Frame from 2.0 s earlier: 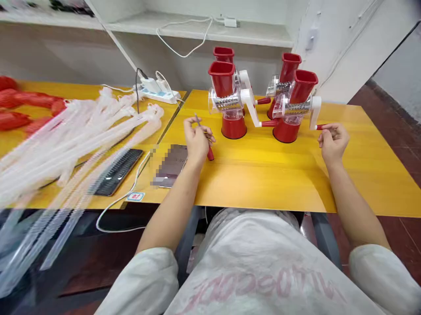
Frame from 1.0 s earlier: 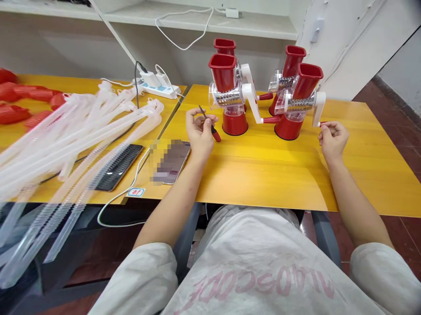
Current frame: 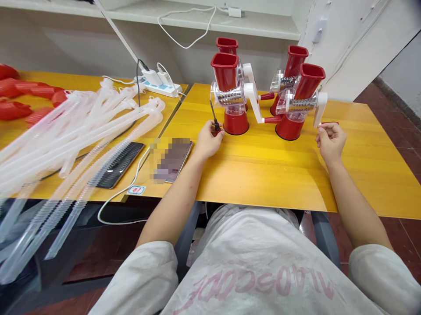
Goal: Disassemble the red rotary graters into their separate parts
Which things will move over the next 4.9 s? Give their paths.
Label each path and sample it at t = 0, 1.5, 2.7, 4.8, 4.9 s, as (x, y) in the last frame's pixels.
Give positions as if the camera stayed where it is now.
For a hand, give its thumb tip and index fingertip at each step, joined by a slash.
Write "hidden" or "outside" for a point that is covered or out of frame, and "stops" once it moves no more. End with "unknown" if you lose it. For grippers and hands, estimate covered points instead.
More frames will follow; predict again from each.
red and black screwdriver: (215, 122) (260, 134) (310, 146) hidden hidden
red food pusher: (226, 71) (226, 71) (226, 71) (263, 110) (271, 103)
white crank with red grip: (257, 109) (257, 109) (257, 109) hidden (292, 163)
perforated steel grater drum: (229, 96) (229, 96) (229, 96) hidden (254, 152)
clear plastic grater housing: (230, 94) (230, 94) (230, 94) hidden (256, 145)
red grater suction base: (236, 123) (236, 123) (236, 123) hidden (259, 175)
left hand: (224, 133)/(220, 126) (263, 146)/(257, 145) (223, 104)/(209, 95) unknown
right hand: (317, 125)/(319, 129) (272, 151)/(265, 131) (306, 151)/(310, 146) (278, 122)/(265, 91) (296, 113)/(275, 76)

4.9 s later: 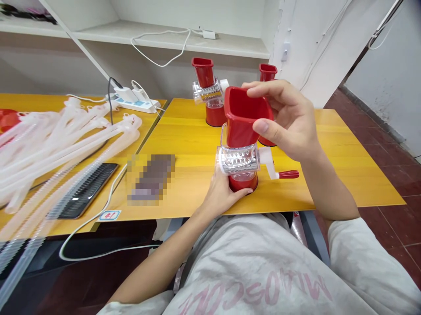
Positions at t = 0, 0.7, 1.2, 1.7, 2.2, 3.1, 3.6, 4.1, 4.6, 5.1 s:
red food pusher: (246, 116) (268, 152) (252, 171) (248, 171) stops
white crank with red grip: (272, 168) (257, 145) (248, 131) (242, 132) (242, 132) (242, 132) (247, 135) (249, 136) (252, 137) (253, 137)
perforated steel grater drum: (237, 161) (229, 136) (224, 120) (223, 122) (223, 122) (230, 123) stops
clear plastic grater housing: (238, 154) (229, 127) (223, 111) (223, 112) (223, 112) (229, 112) (229, 113) (231, 113) stops
red grater suction base: (243, 183) (235, 160) (230, 146) (231, 151) stops
right hand: (258, 126)/(243, 94) (278, 180)/(272, 139) (256, 185)/(253, 164) (256, 185)/(253, 161) (265, 188)/(256, 159) (229, 135)/(226, 96) (239, 142)/(238, 116) (243, 138)/(245, 125) (247, 143)/(248, 125) (246, 142)/(248, 123)

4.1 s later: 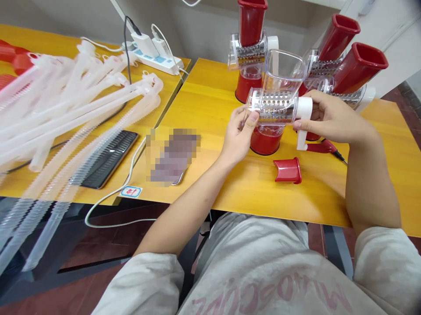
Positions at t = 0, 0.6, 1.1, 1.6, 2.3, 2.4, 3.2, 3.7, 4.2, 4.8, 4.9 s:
left hand: (256, 114)/(260, 116) (257, 114)/(262, 124) (256, 114)/(260, 126) (258, 113)/(260, 125) (255, 116)/(251, 106) (255, 116)/(251, 107) (260, 105)/(238, 74) (266, 106)/(245, 99) (263, 103)/(247, 122) stops

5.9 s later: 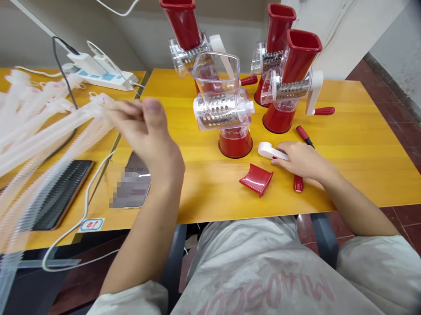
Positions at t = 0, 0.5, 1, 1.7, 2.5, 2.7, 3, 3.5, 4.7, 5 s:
red food pusher: (257, 179) (257, 179) (257, 179) (257, 179) (254, 181) (255, 181) (238, 187) (177, 139) (177, 127) (177, 127)
white crank with red grip: (279, 156) (281, 158) (281, 158) (281, 158) (281, 158) (281, 158) (281, 158) (281, 158) (244, 187) (219, 180)
perforated steel grater drum: (217, 111) (217, 111) (172, 116) outside (134, 124) stops
left hand: (171, 110)/(155, 122) (174, 148)/(161, 118) (155, 109)/(148, 96) (61, 116)/(94, 106) (157, 125)/(124, 114) unknown
right hand: (273, 161)/(277, 156) (264, 144)/(273, 105) (259, 139)/(267, 90) (280, 139)/(278, 112) (262, 195)/(250, 178) (262, 180)/(249, 176) (243, 175)/(249, 180) (250, 165)/(243, 157) (238, 186)/(244, 183) (211, 180)/(218, 177)

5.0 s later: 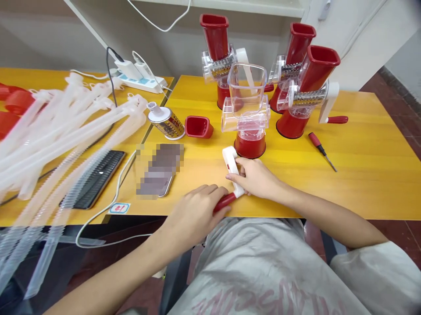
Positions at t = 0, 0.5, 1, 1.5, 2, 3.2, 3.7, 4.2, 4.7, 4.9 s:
white crank with red grip: (234, 178) (225, 147) (231, 141) (233, 144) stops
clear plastic grater housing: (247, 101) (248, 106) (276, 123) (278, 124) (273, 128) (274, 124) (279, 122) (267, 112) (260, 129) (260, 127)
red grater suction base: (250, 144) (249, 147) (268, 161) (272, 163) (269, 168) (272, 164) (273, 164) (274, 177) (270, 179) (271, 178)
left hand: (226, 206)/(224, 201) (208, 157)/(211, 155) (235, 155)/(230, 135) (275, 149)/(263, 106) (253, 134)/(251, 114) (278, 166)/(268, 133) (278, 168)/(270, 137) (272, 199)/(274, 157) (268, 198)/(273, 158) (269, 199)/(273, 159)
right hand: (227, 177)/(232, 176) (246, 152)/(264, 114) (262, 168)/(271, 138) (262, 171)/(276, 136) (275, 164)/(272, 138) (274, 113)/(302, 32) (270, 125)/(268, 99) (250, 115)/(262, 74) (244, 131)/(254, 104) (241, 127)/(253, 100)

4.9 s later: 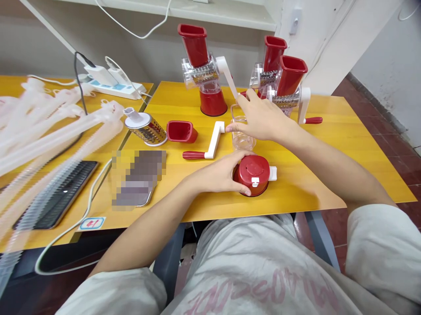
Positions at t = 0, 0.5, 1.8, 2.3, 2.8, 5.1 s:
red grater suction base: (253, 175) (267, 174) (294, 150) (289, 138) stops
red rotary grater: (285, 97) (285, 97) (294, 92) (284, 90) (251, 83) hidden
white crank with red grip: (304, 108) (304, 108) (304, 108) (309, 108) (327, 108) (300, 134)
left hand: (255, 197)/(258, 159) (269, 195)/(266, 156) (290, 104)/(292, 77) unknown
right hand: (225, 130)/(235, 104) (268, 199)/(260, 155) (283, 162)/(291, 135) (281, 147)/(292, 123) (311, 127)/(315, 115) (301, 130)/(288, 129)

